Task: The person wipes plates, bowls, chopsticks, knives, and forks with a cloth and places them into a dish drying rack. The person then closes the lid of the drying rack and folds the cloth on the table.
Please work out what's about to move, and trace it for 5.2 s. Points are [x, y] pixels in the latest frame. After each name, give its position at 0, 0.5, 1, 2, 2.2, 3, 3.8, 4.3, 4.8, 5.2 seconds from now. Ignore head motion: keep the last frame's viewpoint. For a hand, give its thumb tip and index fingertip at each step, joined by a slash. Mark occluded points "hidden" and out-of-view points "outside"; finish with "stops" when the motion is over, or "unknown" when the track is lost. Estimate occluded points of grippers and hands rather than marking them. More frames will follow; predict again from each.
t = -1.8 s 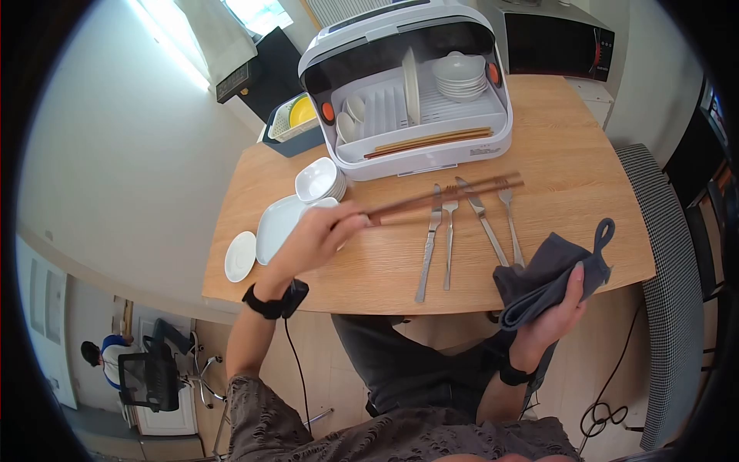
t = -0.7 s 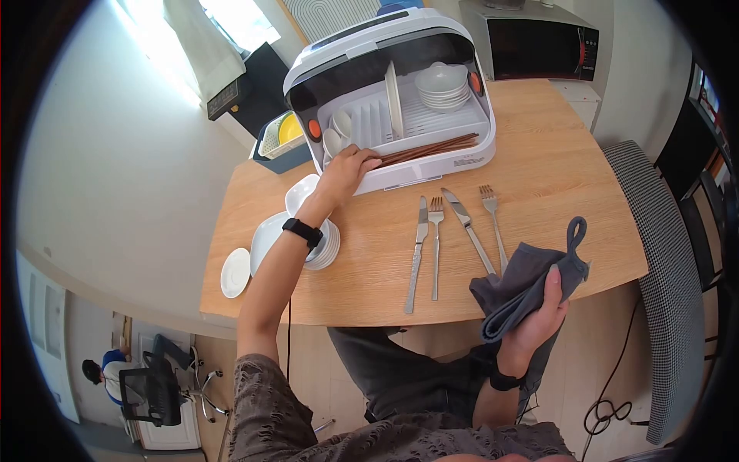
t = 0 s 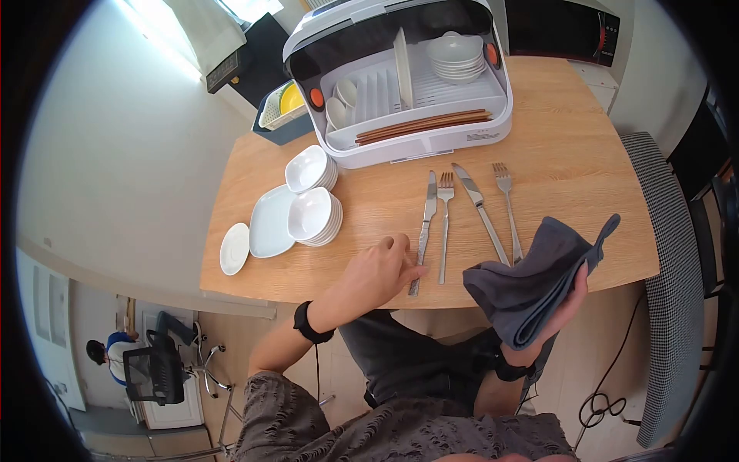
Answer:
dark gray cloth: [533, 280] [526, 284] [521, 282] [510, 280] [509, 274] [494, 305] [502, 301] [501, 302] [531, 306] [549, 305]
silver table knife: [424, 232] [410, 228] [389, 245] [399, 234] [396, 233] hidden hidden hidden [475, 322] [461, 319]
left hand: [420, 265]/[400, 254] [407, 267]/[390, 272] [386, 282]/[377, 283] [392, 265]/[384, 270] [389, 259]/[383, 262] [460, 328]/[456, 320] [464, 330]/[465, 317] [458, 331]/[455, 319] [436, 336]/[424, 331] [412, 326]/[404, 321]

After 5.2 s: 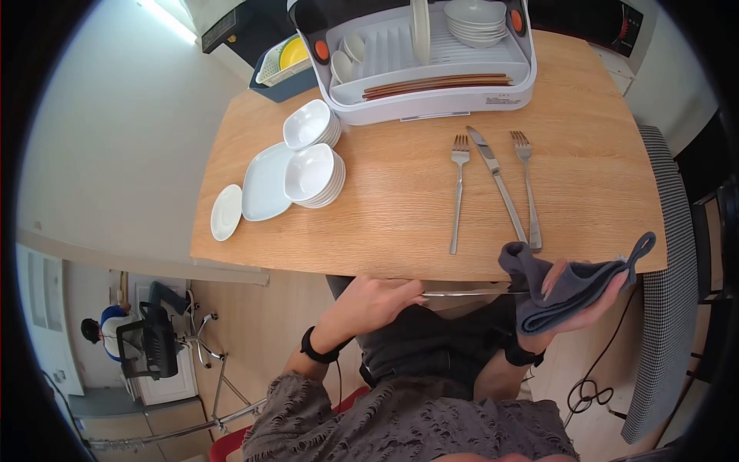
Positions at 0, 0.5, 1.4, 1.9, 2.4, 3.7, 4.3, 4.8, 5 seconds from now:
dark gray cloth: [563, 286] [548, 296] [540, 305] [531, 300] [520, 300] [508, 269] [528, 270] [489, 259] [487, 266]
silver table knife: [471, 293] [413, 144] [445, 83] [435, 89] stops
silver fork with straight handle: [458, 193] [458, 193] [458, 193] [458, 193] [453, 191] hidden [485, 317] [514, 233] [505, 236]
left hand: [421, 300]/[411, 293] [372, 175]/[372, 167] [413, 88]/[422, 80] [458, 186]/[442, 178] [447, 242]/[430, 242] [458, 336]/[451, 327] [457, 341]/[446, 333] [449, 307]/[453, 291] [430, 294]/[426, 280]
right hand: [596, 277]/[604, 264] [611, 275]/[584, 271] [601, 278]/[569, 273] [594, 271]/[564, 267] [586, 270]/[554, 266] [549, 247]/[528, 228] [579, 252]/[552, 242] [507, 247]/[501, 238] [497, 246]/[490, 245]

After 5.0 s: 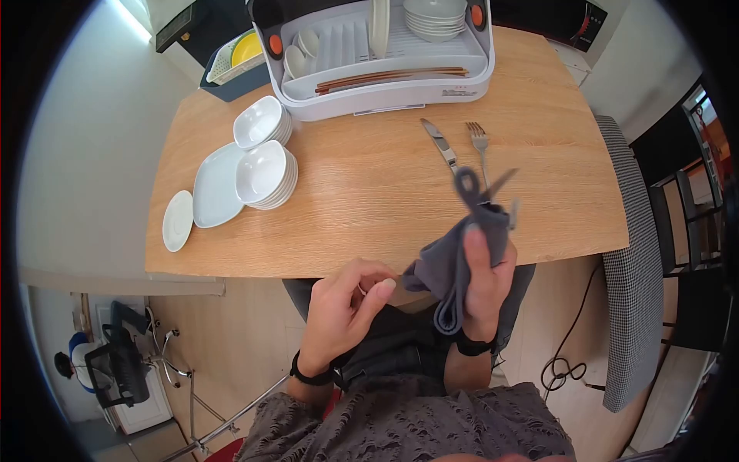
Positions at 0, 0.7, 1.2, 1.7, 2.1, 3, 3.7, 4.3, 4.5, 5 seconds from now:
dark gray cloth: [455, 256] [416, 285] [406, 287] [402, 279] [394, 273] [403, 282] [399, 281] [400, 281] [392, 283] [392, 280]
silver fork with straight handle: [468, 225] [404, 268] [394, 265] [389, 254] [379, 247] [384, 255] [381, 249] [375, 243] [360, 255] [303, 220]
left hand: [398, 290]/[392, 276] [397, 288]/[384, 282] [366, 273]/[370, 282] [376, 264]/[372, 265] [378, 262]/[363, 264] [353, 269]/[357, 259] [332, 262]/[361, 233] [361, 246]/[367, 245] [334, 243]/[338, 244] [317, 227]/[330, 228]
right hand: [464, 236]/[456, 236] [396, 297]/[402, 278] [385, 299]/[392, 278] [382, 286]/[390, 270] [375, 278]/[382, 264] [379, 288]/[393, 269] [377, 284]/[386, 264] [377, 281]/[393, 266] [370, 285]/[389, 270] [377, 281]/[390, 267]

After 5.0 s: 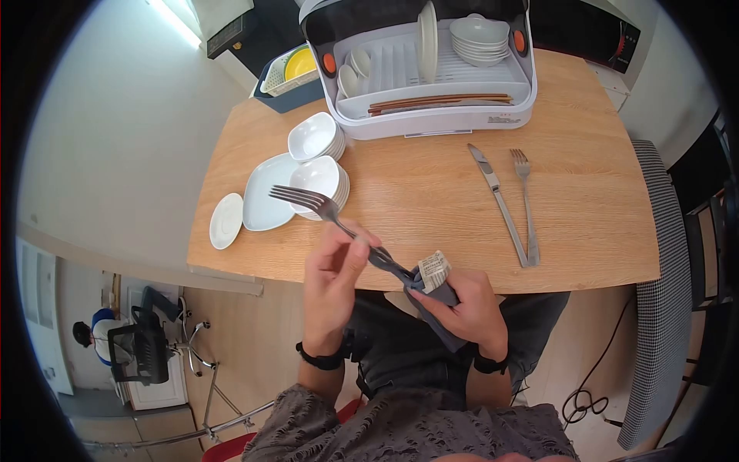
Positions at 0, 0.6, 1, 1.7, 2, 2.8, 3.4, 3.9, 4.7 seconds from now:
dark gray cloth: [430, 297] [468, 311] [489, 309] [546, 299] [540, 294] [525, 266] [504, 276] [475, 300] [471, 299]
silver fork with straight handle: [352, 234] [431, 83] [435, 97] [438, 103] stops
silver table knife: [500, 201] [500, 201] [500, 201] [500, 201] [486, 214] [459, 175] [371, 243] [448, 225] [495, 237]
left hand: [365, 242]/[377, 244] [418, 99]/[410, 97] [426, 103]/[422, 103] [523, 214]/[508, 204] [498, 212]/[488, 204] [473, 202]/[475, 186] [426, 296]/[422, 290] [436, 293]/[437, 261] [462, 319]/[462, 275]
right hand: [416, 297]/[429, 285] [454, 306]/[463, 293] [475, 307]/[481, 291] [576, 284]/[569, 273] [566, 275]/[559, 268] [552, 248]/[540, 240] [541, 263]/[507, 255] [469, 283]/[465, 262] [481, 279]/[468, 265]

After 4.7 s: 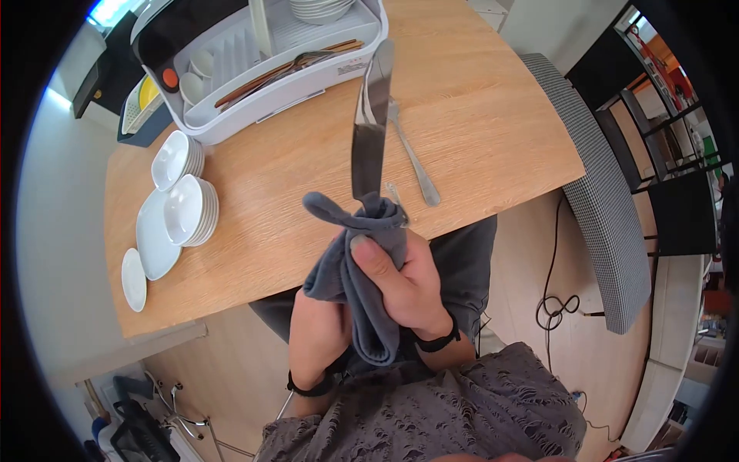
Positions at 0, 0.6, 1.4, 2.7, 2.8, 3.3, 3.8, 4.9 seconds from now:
dark gray cloth: [358, 271] [373, 285] [413, 266] [407, 280] [405, 281] [427, 269] [457, 264] [471, 270]
silver table knife: [371, 191] [402, 185] [473, 179] [462, 192] [461, 191] [400, 279] [358, 287] [255, 75]
left hand: [369, 291]/[348, 245] [375, 302]/[360, 238] [363, 291]/[348, 277] [373, 291]/[357, 276] [379, 295]/[369, 278] [376, 316]/[363, 310] [275, 318]/[273, 319] [199, 94]/[200, 110]
right hand: [357, 246]/[343, 234] [377, 251]/[352, 254] [450, 202]/[415, 209] [442, 220]/[406, 224] [443, 220]/[406, 225] [478, 188]/[439, 202] [498, 182]/[483, 200] [514, 186]/[500, 206]

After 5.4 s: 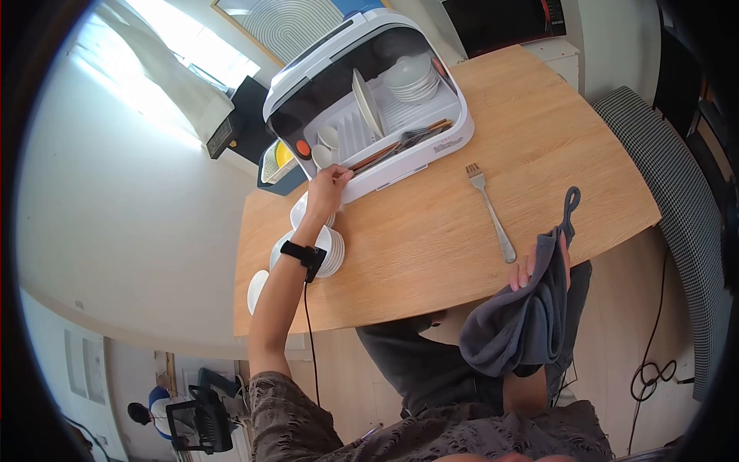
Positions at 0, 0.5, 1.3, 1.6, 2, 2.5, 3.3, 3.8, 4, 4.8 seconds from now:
dark gray cloth: [522, 314] [523, 315] [525, 312] [524, 313] [531, 314] [525, 299] [508, 291] [501, 308] [481, 311] [474, 301]
silver fork with rounded handle: [492, 211] [492, 211] [492, 211] [484, 208] [470, 219] [527, 252] [526, 246] [525, 273] [494, 285] [468, 346]
left hand: [351, 173]/[347, 174] [428, 200]/[418, 199] [497, 236]/[466, 248] [484, 234]/[466, 244] [456, 244]/[450, 260] [487, 289]/[488, 285] [488, 290]/[490, 297] [484, 328]/[475, 328] [460, 337]/[451, 338] [458, 355]/[461, 361]
right hand: [566, 238]/[543, 257] [567, 237]/[545, 265] [566, 234]/[544, 265] [567, 231]/[541, 267] [580, 241]/[559, 254] [554, 249]/[525, 246] [543, 251]/[514, 241] [546, 254]/[518, 257] [519, 245]/[497, 254] [506, 290]/[476, 272]

